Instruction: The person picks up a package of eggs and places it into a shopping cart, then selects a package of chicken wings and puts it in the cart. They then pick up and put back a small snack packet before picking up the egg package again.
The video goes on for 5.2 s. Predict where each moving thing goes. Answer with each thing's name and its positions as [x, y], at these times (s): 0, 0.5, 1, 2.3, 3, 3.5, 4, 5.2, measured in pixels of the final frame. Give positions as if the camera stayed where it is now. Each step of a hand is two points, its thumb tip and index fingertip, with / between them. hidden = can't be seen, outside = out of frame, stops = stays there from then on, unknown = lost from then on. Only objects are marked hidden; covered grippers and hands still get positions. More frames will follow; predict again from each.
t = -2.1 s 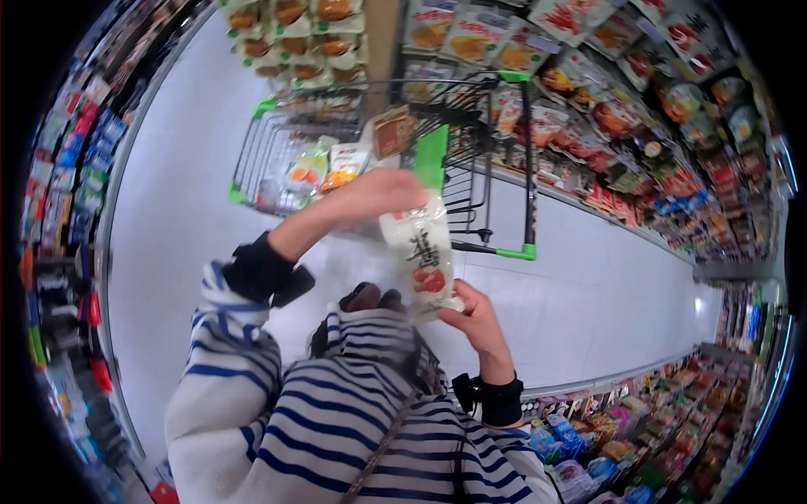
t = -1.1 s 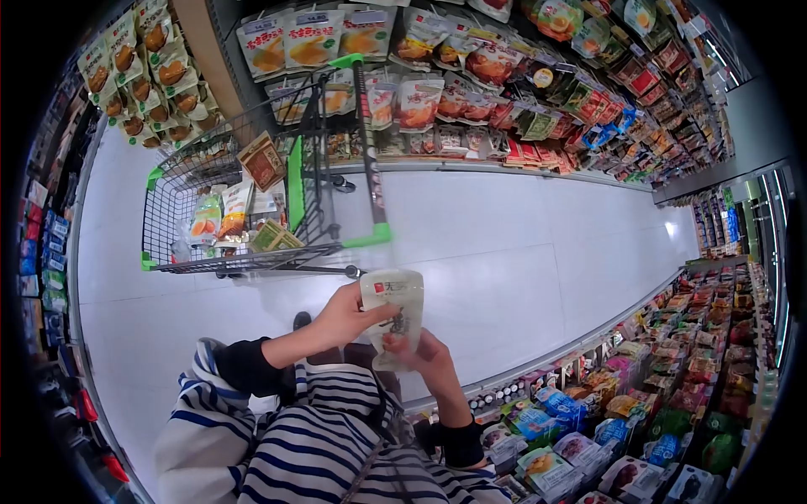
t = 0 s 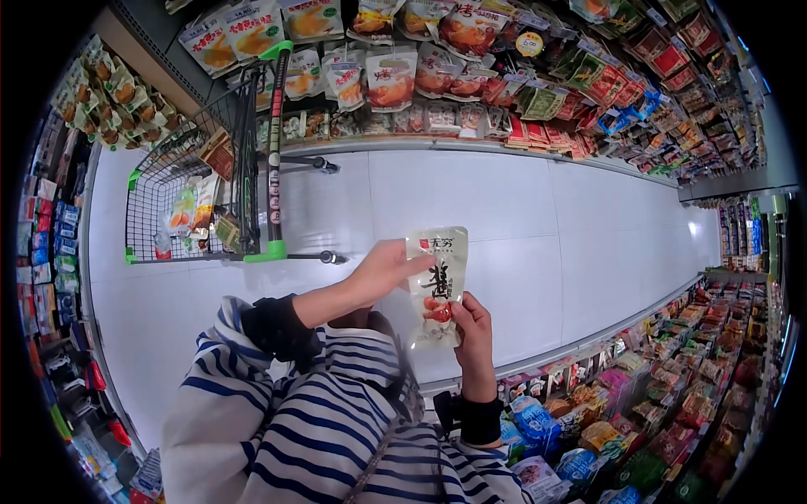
small cream snack packet: [436, 286] [498, 250] [581, 239] [588, 116] [608, 111] [601, 125] [587, 153] [519, 127]
left hand: [429, 261]/[438, 260] [495, 226]/[496, 225] [577, 225]/[575, 221] [581, 106]/[577, 104] [607, 105]/[600, 104] [606, 123]/[597, 120] [590, 157]/[581, 152] [528, 138]/[521, 136]
right hand: [454, 304]/[442, 295] [513, 263]/[499, 258] [591, 249]/[582, 251] [608, 140]/[601, 138] [623, 126]/[620, 125] [613, 131]/[607, 130] [601, 157]/[594, 156] [524, 132]/[527, 130]

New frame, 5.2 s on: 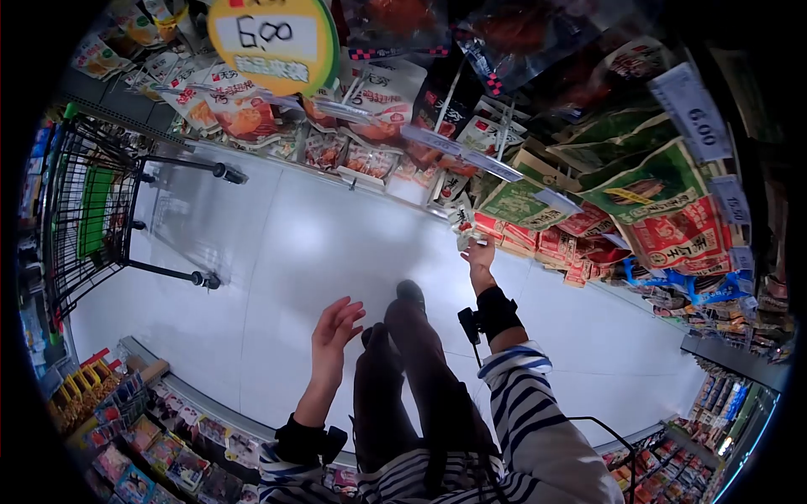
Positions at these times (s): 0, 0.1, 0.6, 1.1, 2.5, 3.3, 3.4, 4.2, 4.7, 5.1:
small cream snack packet: [464, 224] [469, 219] [462, 200] [460, 193] [468, 197] [466, 197] [467, 198] [460, 196] hidden hidden
left hand: [348, 318]/[349, 300] [348, 304]/[350, 289] [347, 285]/[349, 275] [346, 282]/[348, 272] [351, 275]/[353, 265] [354, 273]/[356, 261] [353, 274]/[356, 262] [349, 317]/[351, 300] [256, 455]/[245, 426] outside/[197, 490]
right hand: [468, 237]/[478, 236] [470, 226]/[477, 227] [458, 218]/[465, 214] [449, 215]/[452, 207] [480, 222]/[485, 217] [461, 218]/[472, 212] [462, 219]/[475, 213] [446, 250]/[465, 247] [369, 346]/[371, 308] [264, 429]/[256, 392]

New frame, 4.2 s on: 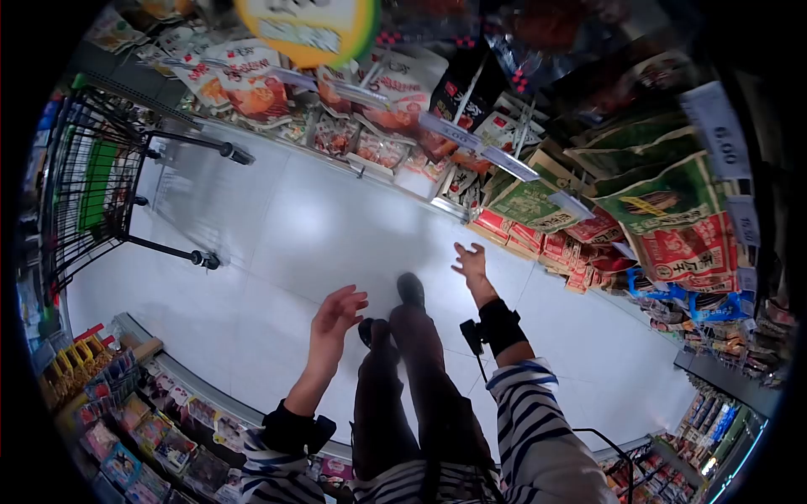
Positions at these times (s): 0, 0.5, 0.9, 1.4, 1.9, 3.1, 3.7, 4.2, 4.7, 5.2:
left hand: [351, 307]/[355, 289] [248, 447]/[237, 416] outside/[184, 479] outside/[127, 489] [115, 489]/[111, 475] unknown
right hand: [453, 245]/[471, 243] [373, 339]/[377, 299] [258, 421]/[252, 382] [124, 459]/[123, 439] unknown

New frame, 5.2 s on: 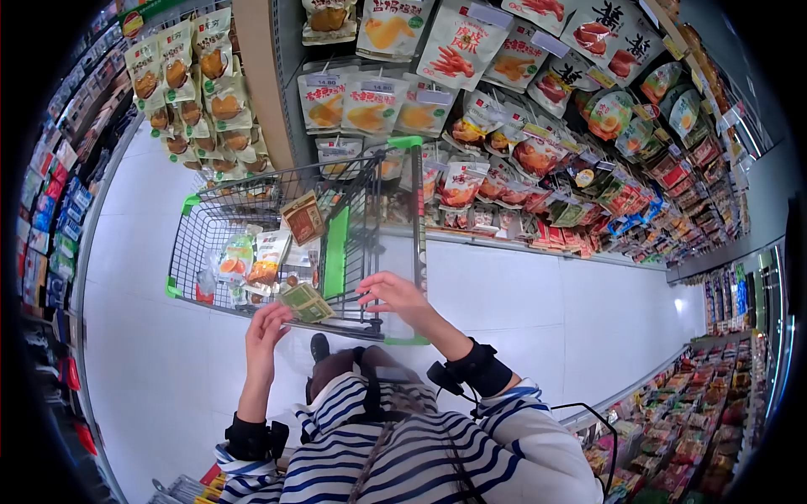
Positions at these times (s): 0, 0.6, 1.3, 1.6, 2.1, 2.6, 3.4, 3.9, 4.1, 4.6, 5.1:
left hand: [277, 318]/[278, 303] [260, 280]/[269, 270] [424, 303]/[426, 287] [486, 320]/[486, 306] [520, 308]/[520, 295] [541, 216]/[540, 207] [510, 205]/[508, 198] [509, 201]/[506, 198] [503, 210]/[499, 206] [492, 211]/[488, 208] [488, 211]/[485, 210]
right hand: [374, 286]/[363, 286] [352, 275]/[340, 272] [510, 318]/[499, 315] [563, 344]/[549, 338] [567, 335]/[557, 331] [554, 251]/[545, 250] [549, 214]/[542, 213] [514, 205]/[509, 208] [497, 201]/[494, 202] [478, 182]/[482, 174] [482, 180]/[481, 177]

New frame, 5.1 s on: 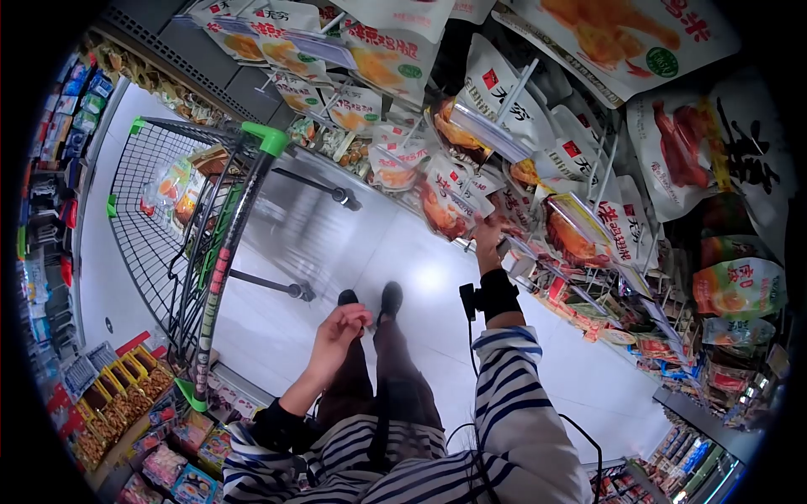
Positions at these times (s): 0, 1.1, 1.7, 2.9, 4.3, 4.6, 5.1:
white and red roasted chicken wing bag: [455, 198] [391, 500] outside [356, 492] [153, 333] [165, 314] [238, 176]
left hand: [358, 319]/[364, 308] [251, 423]/[233, 369] outside [236, 476]/[276, 425] [165, 395]/[177, 378] [164, 389]/[173, 370] [202, 404]/[199, 334]
right hand: [474, 211]/[478, 204] outside/[561, 493] unknown

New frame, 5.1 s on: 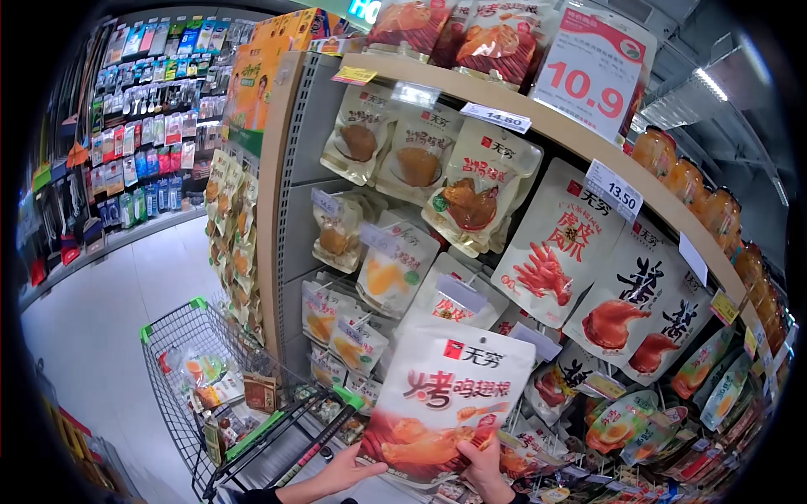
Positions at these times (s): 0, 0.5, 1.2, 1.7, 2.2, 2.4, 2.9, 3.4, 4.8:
white and red roasted chicken wing bag: [445, 403] [480, 406] [492, 307] [547, 34] [491, 15] [491, 20] [486, 25] stops
left hand: [384, 467]/[383, 447] [414, 443]/[414, 428] [347, 373]/[375, 378] [301, 352]/[333, 364] [285, 352]/[317, 364] [285, 353]/[315, 363] [283, 355]/[312, 363] [284, 357]/[310, 364] [297, 370]/[320, 376]
right hand: [456, 443]/[462, 426] [502, 429]/[499, 425] [539, 343]/[538, 334] [622, 38]/[618, 32] outside [534, 1]/outside [528, 12]/[536, 19] [521, 33]/[530, 41] [569, 7]/[564, 16]

